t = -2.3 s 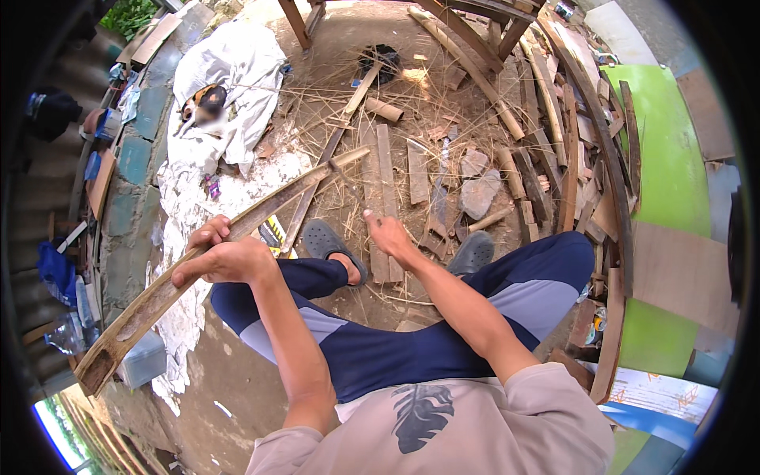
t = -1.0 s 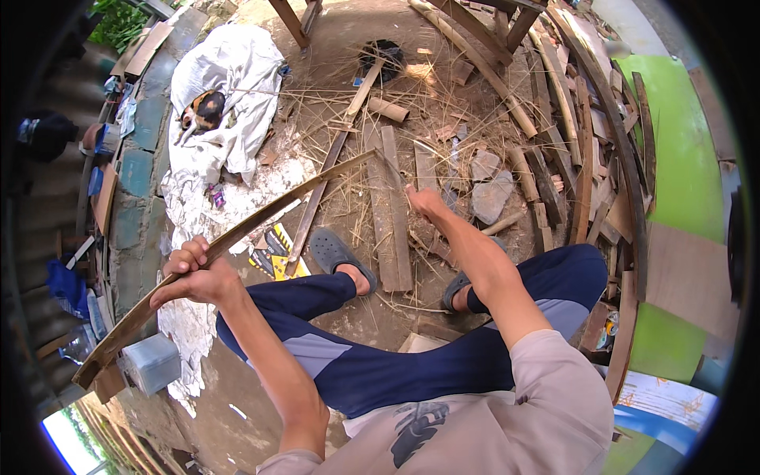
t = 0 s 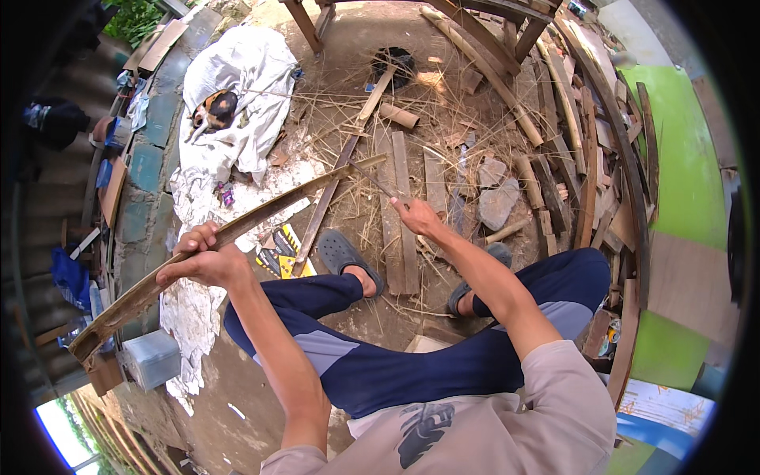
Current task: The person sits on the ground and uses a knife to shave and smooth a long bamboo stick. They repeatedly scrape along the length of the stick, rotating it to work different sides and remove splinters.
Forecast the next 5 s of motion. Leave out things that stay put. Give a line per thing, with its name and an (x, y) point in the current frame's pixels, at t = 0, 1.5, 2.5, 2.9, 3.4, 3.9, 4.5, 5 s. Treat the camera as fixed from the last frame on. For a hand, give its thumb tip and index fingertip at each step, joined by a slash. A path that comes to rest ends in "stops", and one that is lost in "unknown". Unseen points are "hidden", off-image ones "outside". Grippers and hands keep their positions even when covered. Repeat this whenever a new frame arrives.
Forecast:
long split bamboo stick: (223, 235) (231, 230) (227, 253) (232, 245) (236, 238) (244, 232) (249, 239) (244, 231)
long-bladed knife: (382, 188) (403, 170) (361, 197) (367, 185) (404, 183) (396, 185) (382, 190) (318, 200)
left hand: (158, 292)/(193, 248) (153, 292)/(184, 254) (173, 305)/(211, 260) (178, 303)/(217, 258) (172, 300)/(215, 260) (167, 300)/(215, 266) (168, 312)/(215, 278) (163, 300)/(207, 269)
right hand: (393, 198)/(413, 219) (417, 180)/(433, 207) (365, 211)/(386, 233) (383, 201)/(401, 223) (416, 197)/(432, 221) (412, 208)/(430, 229) (398, 211)/(414, 235) (359, 224)/(381, 235)

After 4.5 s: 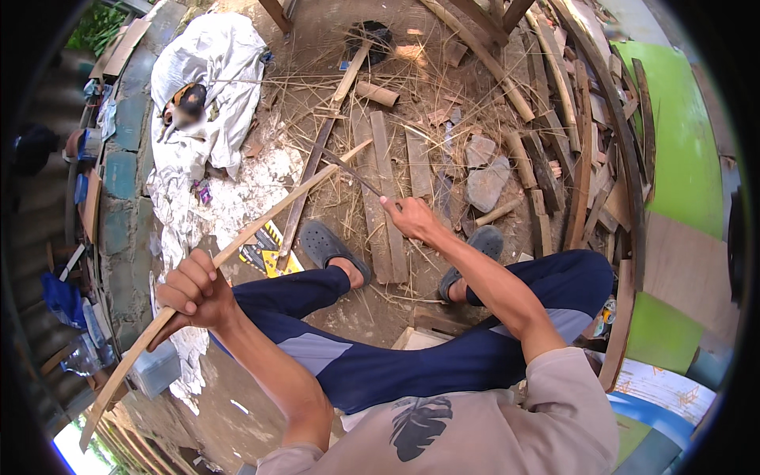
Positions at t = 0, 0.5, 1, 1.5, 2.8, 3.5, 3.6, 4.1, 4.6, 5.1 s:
long split bamboo stick: (216, 261) (211, 252) (207, 259) (214, 249) (212, 231) (267, 156) (273, 149) (328, 67) (470, 1) outside
long-bladed knife: (360, 179) (290, 199) (357, 179) (360, 175) (356, 152) (461, 122) (465, 121) (487, 137) (536, 133) (661, 160)
left hand: (150, 351)/(188, 309) (144, 338)/(180, 300) (147, 336)/(185, 297) (149, 338)/(187, 293) (118, 266)/(152, 233) (123, 178)/(134, 165) (124, 168)/(134, 157) (98, 74)/(126, 59) (502, 20)/(490, 28) (504, 15)/outside
right hand: (378, 201)/(398, 224) (336, 223)/(361, 230) (376, 203)/(400, 226) (380, 196)/(400, 221) (411, 221)/(426, 202) (467, 193)/(480, 184) (473, 191)/(485, 184) (482, 199)/(493, 196) (489, 184)/(496, 185) (603, 166)/(606, 174)

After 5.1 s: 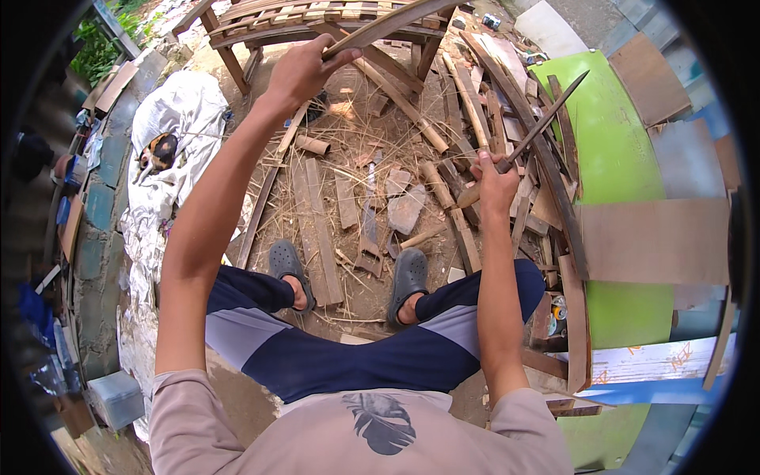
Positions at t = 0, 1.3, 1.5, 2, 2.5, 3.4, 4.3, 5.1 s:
long split bamboo stick: (368, 33) (204, 215) (175, 235) (176, 252) (197, 251) (217, 229) (224, 240) (230, 236)
long-bladed knife: (537, 128) (345, 174) (320, 184) (402, 215) (362, 242) (356, 250) (347, 246) (315, 239)
left hand: (359, 59)/(330, 56) (182, 225)/(179, 242) (161, 230)/(187, 212) (192, 230)/(216, 243) (192, 230)/(216, 247) (199, 210)/(211, 234) (209, 225)/(216, 247) (210, 222)/(215, 245)
right hand: (483, 153)/(488, 159) (341, 238)/(354, 225) (325, 248)/(337, 236) (384, 240)/(390, 242) (358, 262)/(372, 266) (367, 276)/(371, 277) (356, 268)/(366, 271) (341, 267)/(348, 266)

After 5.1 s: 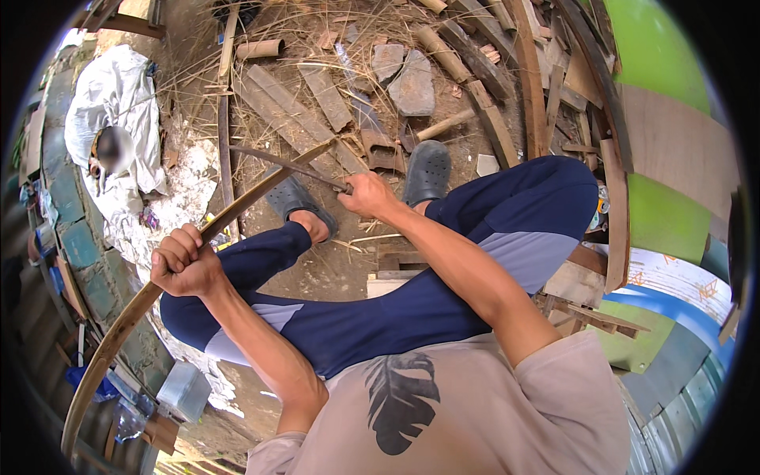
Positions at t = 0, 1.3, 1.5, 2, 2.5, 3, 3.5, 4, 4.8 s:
long split bamboo stick: (186, 252) (172, 262) (170, 260) (171, 261) (170, 260) (174, 258) (172, 260) (167, 258) (155, 255)
long-bladed knife: (299, 169) (331, 161) (323, 158) (334, 162) (337, 160) (304, 168) (326, 154) (336, 160) (340, 163)
left hand: (154, 256)/(176, 272) (150, 250)/(175, 264) (148, 248)/(171, 263) (146, 250)/(167, 262) (145, 249)/(168, 262) (143, 252)/(166, 261) (144, 250)/(169, 262) (143, 245)/(167, 259) (145, 246)/(169, 238)
right hand: (343, 195)/(351, 186) (353, 192)/(363, 189) (356, 192)/(367, 191) (353, 198)/(361, 195) (351, 188)/(362, 187) (345, 192)/(354, 187) (354, 187)/(364, 185) (356, 192)/(368, 189) (356, 195)/(361, 200)

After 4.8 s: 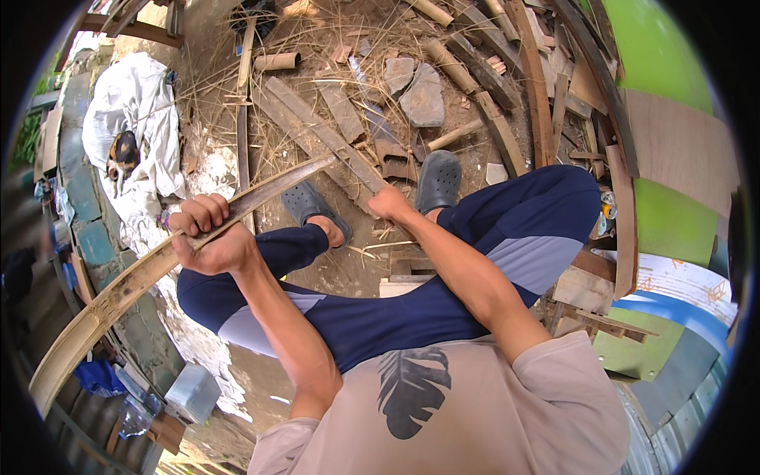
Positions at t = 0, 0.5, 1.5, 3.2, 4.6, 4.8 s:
long split bamboo stick: (180, 247) (192, 242) (197, 246) (214, 270) (217, 260) (192, 275)
long-bladed knife: (354, 172) (358, 172) (362, 174) (424, 86) (483, 56) (409, 99)
left hand: (171, 238)/(194, 233) (180, 225)/(205, 236) (181, 234)/(205, 241) (146, 326)/(165, 314) (146, 320)/(149, 301) (144, 334)/(157, 298)
right hand: (369, 202)/(375, 208) (374, 201)/(383, 199) (377, 202)/(387, 202) (402, 138)/(421, 134) (425, 144)/(438, 136) (414, 147)/(426, 137)

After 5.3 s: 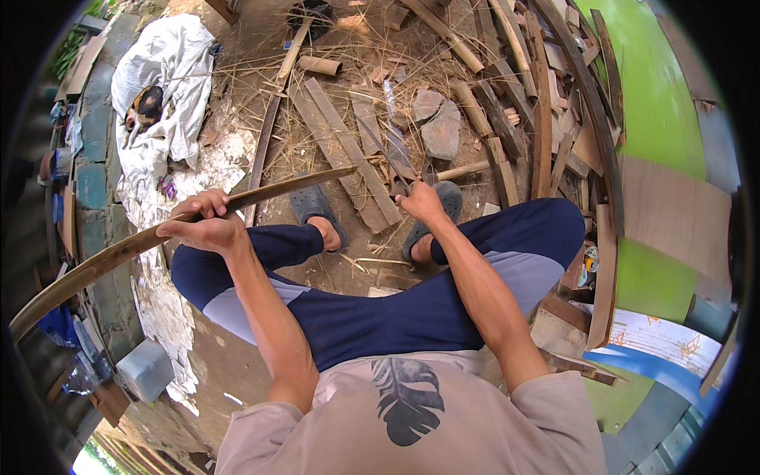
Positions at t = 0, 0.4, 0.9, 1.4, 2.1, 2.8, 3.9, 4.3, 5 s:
long split bamboo stick: (184, 222) (200, 208) (209, 203) (207, 199) (206, 201) (209, 218) (213, 205) (214, 204) (215, 198)
long-bladed knife: (389, 160) (370, 184) (377, 184) (368, 182) (382, 178) (365, 189) (322, 183) (356, 182) (369, 184)
left hand: (158, 241)/(197, 202) (170, 230)/(211, 192) (168, 227)/(210, 194) (165, 222)/(209, 190) (164, 218)/(209, 191) (171, 252)/(229, 212) (170, 247)/(218, 201) (169, 246)/(218, 198) (169, 240)/(219, 195)
right hand: (397, 197)/(412, 196) (379, 206)/(394, 213) (386, 212)/(396, 216) (388, 211)/(396, 212) (390, 209)/(397, 210) (372, 216)/(379, 215) (361, 216)/(368, 213) (381, 212)/(388, 213) (387, 212)/(395, 214)

